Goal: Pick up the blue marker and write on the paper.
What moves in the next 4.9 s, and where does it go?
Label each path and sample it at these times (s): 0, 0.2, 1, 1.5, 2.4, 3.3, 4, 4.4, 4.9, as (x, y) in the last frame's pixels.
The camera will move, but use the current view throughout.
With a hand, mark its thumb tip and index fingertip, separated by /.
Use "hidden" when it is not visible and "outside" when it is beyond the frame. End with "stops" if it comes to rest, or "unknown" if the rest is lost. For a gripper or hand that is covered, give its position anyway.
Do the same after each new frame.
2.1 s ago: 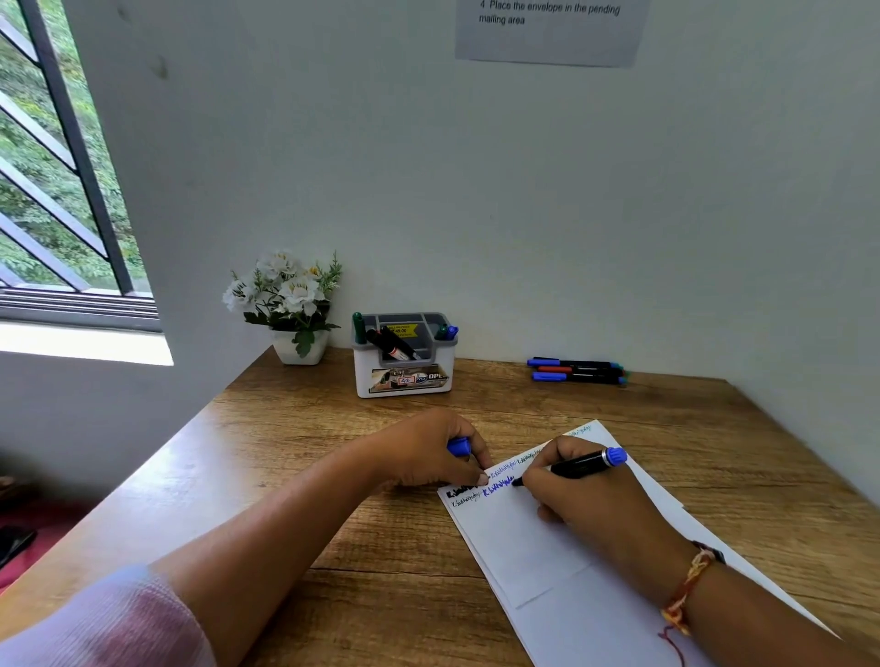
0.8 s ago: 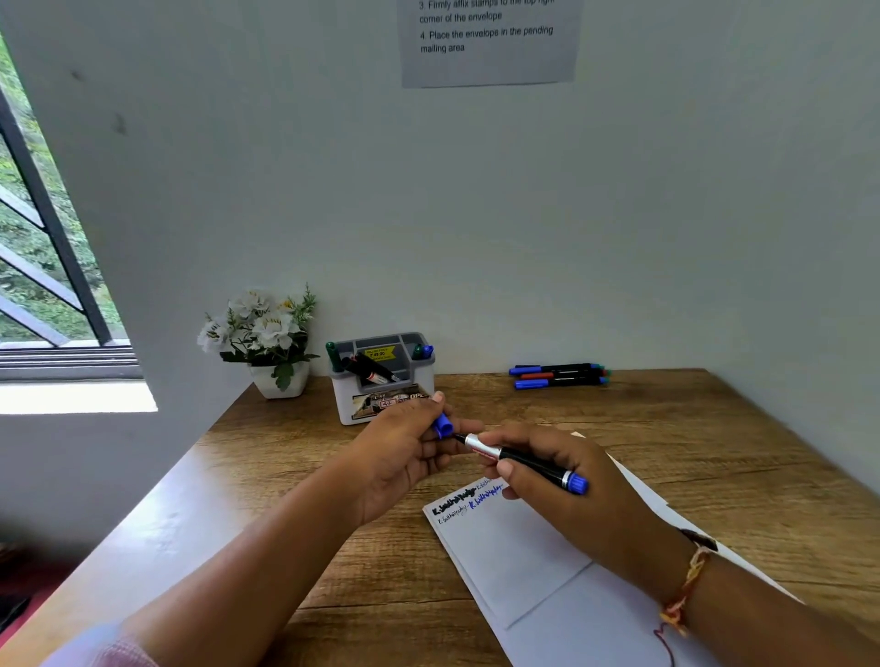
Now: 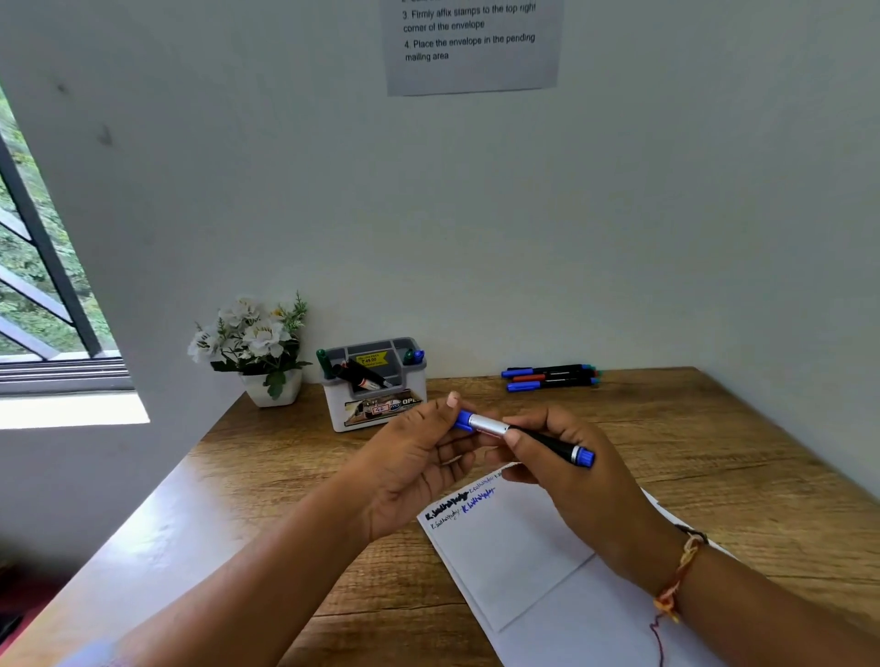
thick blue marker: (527, 439) (530, 429) (356, 325) (381, 335) (404, 350) stops
short blue marker cap: (463, 419) (466, 412) (318, 323) (365, 321) (403, 344) stops
slim blue marker with teal end: (553, 384) (553, 384) hidden hidden hidden (549, 392) (499, 438) (518, 455) (518, 444)
slim blue marker cap: (523, 386) (523, 386) hidden hidden hidden (525, 396) (460, 425) (477, 440) (475, 428)
left hand: (459, 398)/(478, 412) (461, 393)/(479, 402) (336, 320)/(309, 317) (379, 325)/(365, 322) (469, 461)/(473, 451) (455, 448)/(453, 444) (467, 430)/(459, 441) (471, 431)/(479, 455) (456, 418)/(474, 436)
right hand: (511, 439)/(499, 426) (521, 418)/(500, 416) (508, 433)/(494, 425) (488, 469)/(480, 447) (499, 460)/(494, 446) (541, 395)/(542, 381) (481, 436)/(464, 427) (488, 446)/(471, 441) (500, 438)/(476, 412)

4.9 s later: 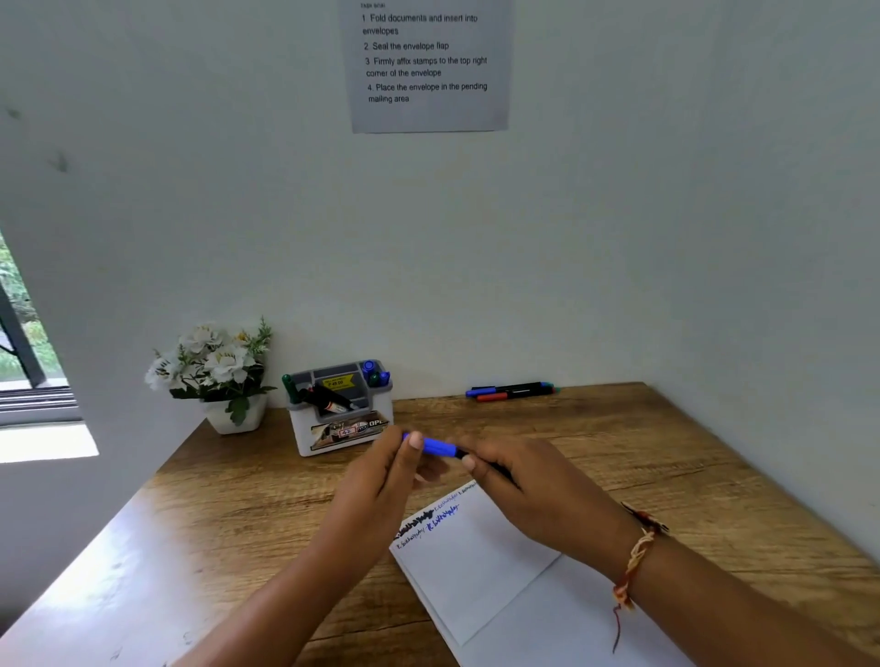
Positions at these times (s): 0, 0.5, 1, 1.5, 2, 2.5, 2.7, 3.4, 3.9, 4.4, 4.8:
slim blue marker with teal end: (477, 461) (519, 435) (515, 480) (515, 481) (514, 482) (514, 482) (516, 481) stops
slim blue marker cap: (437, 447) (379, 449) (417, 511) stops
left hand: (419, 438)/(437, 455) (379, 430)/(391, 431) (460, 525)/(456, 490) stops
right hand: (461, 455)/(439, 431) (490, 443)/(478, 445) (475, 490)/(466, 493) (472, 504)/(469, 499) (473, 504)/(468, 499) (475, 501)/(469, 501) (475, 501)/(471, 502) (477, 501)/(473, 500) (478, 500)/(473, 498) stops

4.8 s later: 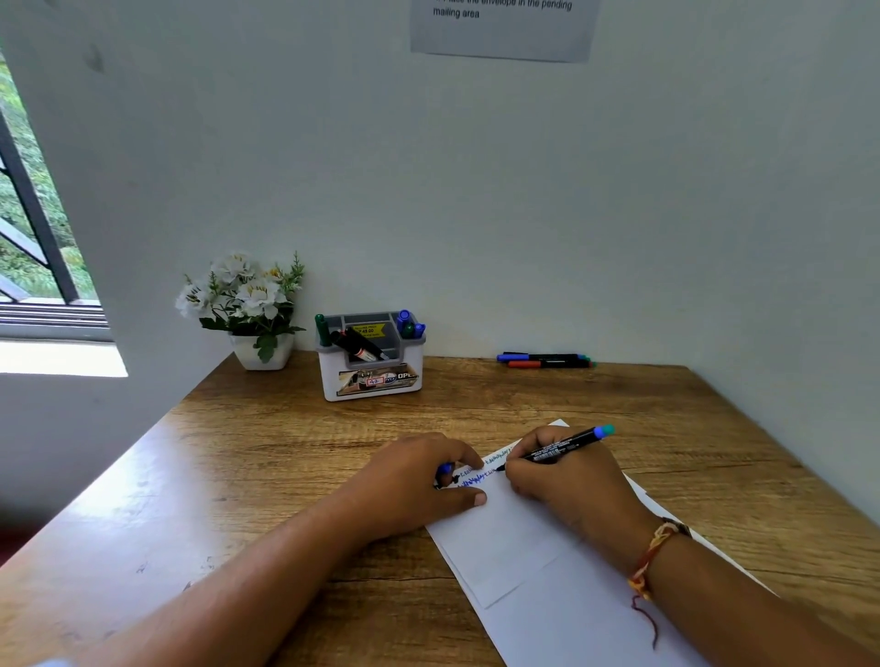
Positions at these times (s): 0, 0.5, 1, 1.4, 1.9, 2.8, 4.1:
slim blue marker with teal end: (558, 448) (560, 446) (561, 447) (562, 446) (563, 445) (566, 443) (575, 423)
slim blue marker cap: (444, 470) (444, 471) (444, 471) (444, 471) (444, 471) (445, 471) (434, 417)
left hand: (487, 489)/(488, 454) (488, 491)/(488, 455) (487, 488)/(490, 453) (487, 488)/(490, 453) (488, 489)/(491, 452) (488, 489)/(489, 454) (456, 425)/(452, 427)
right hand: (513, 462)/(511, 464) (517, 460)/(512, 461) (517, 460)/(512, 459) (520, 458)/(515, 459) (522, 456)/(519, 462) (525, 452)/(523, 456) (535, 412)/(519, 412)

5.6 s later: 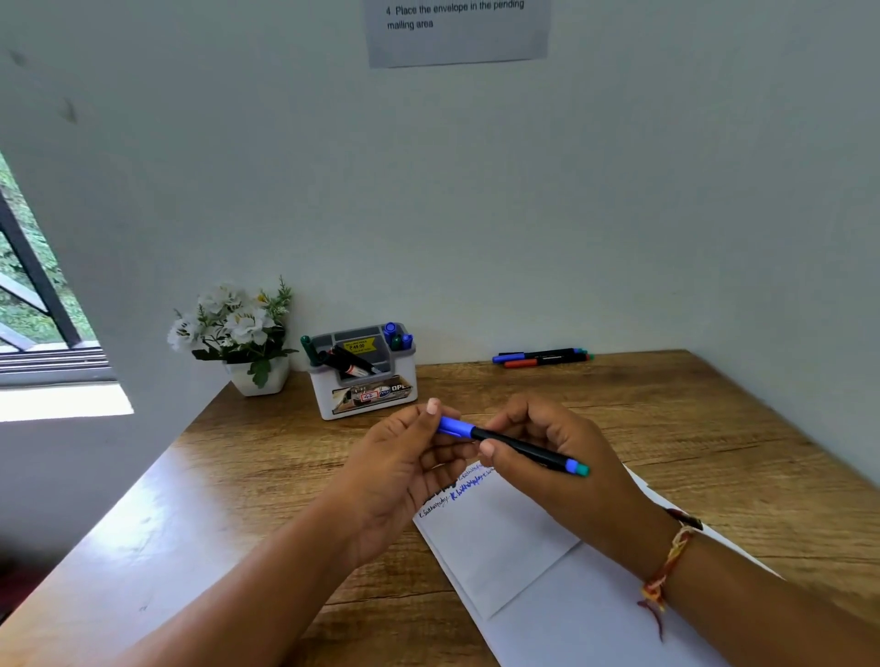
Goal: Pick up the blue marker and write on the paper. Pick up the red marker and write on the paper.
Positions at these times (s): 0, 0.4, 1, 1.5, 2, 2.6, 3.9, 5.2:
slim blue marker with teal end: (517, 447) (525, 433) (372, 312) (367, 326) (359, 339) (354, 355) stops
slim blue marker cap: (457, 428) (465, 426) (334, 316) (340, 317) (337, 325) (345, 348) stops
red marker with teal end: (546, 360) (546, 360) (546, 360) (546, 360) (546, 360) (546, 360) (540, 364) (511, 432)
red marker cap: (520, 363) (520, 363) (520, 363) (520, 363) (520, 363) (520, 363) (521, 365) (482, 424)
left hand: (436, 401)/(462, 416) (447, 415)/(465, 414) (340, 315)/(316, 309) (353, 318)/(338, 316) (344, 323)/(330, 321) (413, 391)/(416, 384) (458, 441)/(458, 439) (486, 435)/(480, 423)
right hand: (486, 449)/(487, 434) (499, 419)/(495, 431) (496, 433)/(500, 424) (484, 461)/(486, 439) (482, 467)/(482, 447) (487, 464)/(485, 446) (544, 371)/(540, 358) (494, 440)/(492, 433)

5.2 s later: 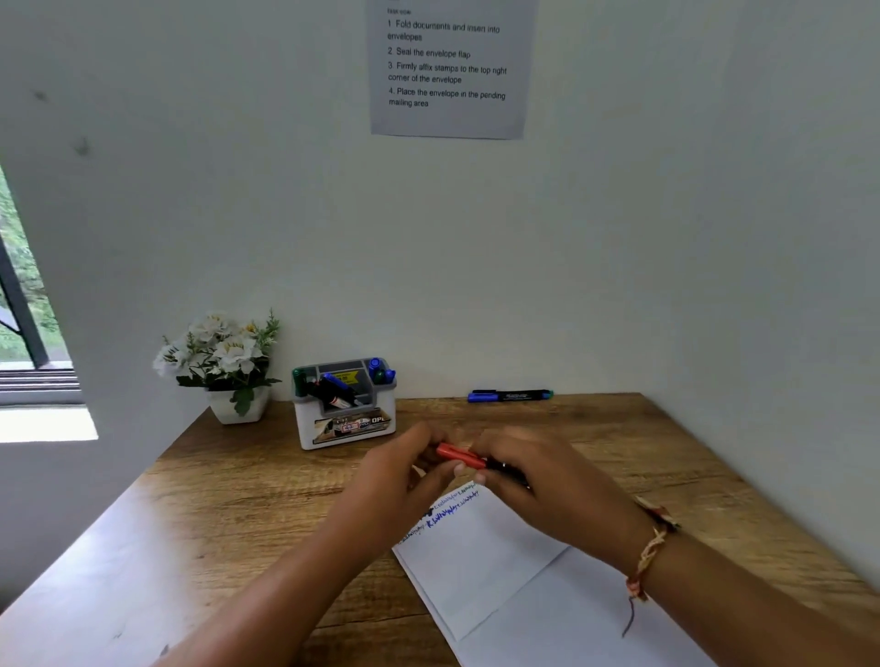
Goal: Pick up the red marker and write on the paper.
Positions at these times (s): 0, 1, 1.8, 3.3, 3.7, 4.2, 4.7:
red marker with teal end: (485, 463) (494, 474) (554, 433) (534, 469) stops
left hand: (463, 465)/(457, 454) (463, 470)/(465, 468) (426, 456)/(444, 460) (479, 520)/(473, 477) stops
right hand: (470, 470)/(468, 464) (473, 471)/(457, 456) (516, 433)/(502, 448) (499, 492)/(492, 490) stops

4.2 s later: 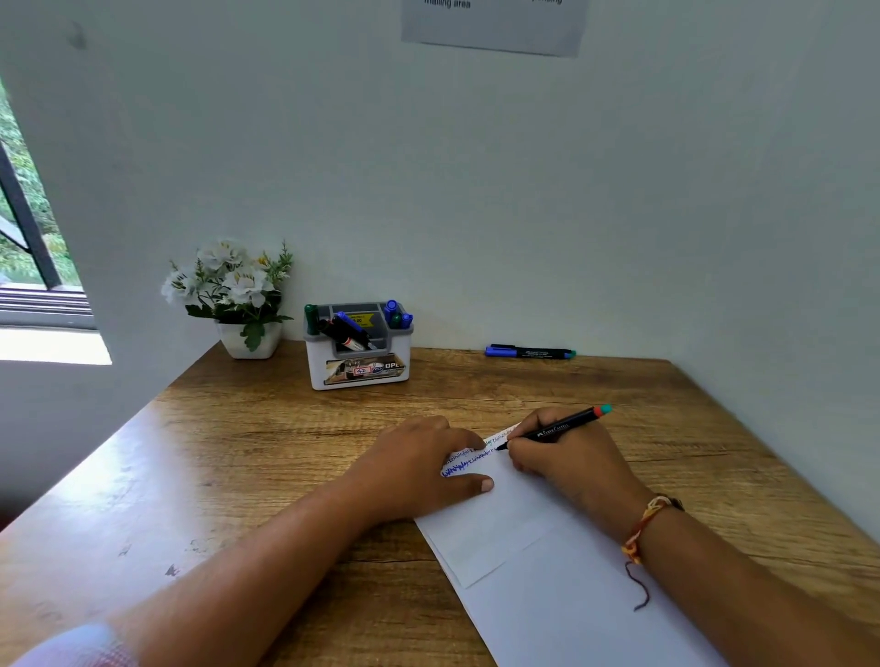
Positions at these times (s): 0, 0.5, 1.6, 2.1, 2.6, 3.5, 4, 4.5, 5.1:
right hand: (515, 449)/(509, 444) (518, 449)/(511, 446) (528, 445)/(521, 451) (524, 446)/(518, 445) (529, 440)/(523, 448) stops

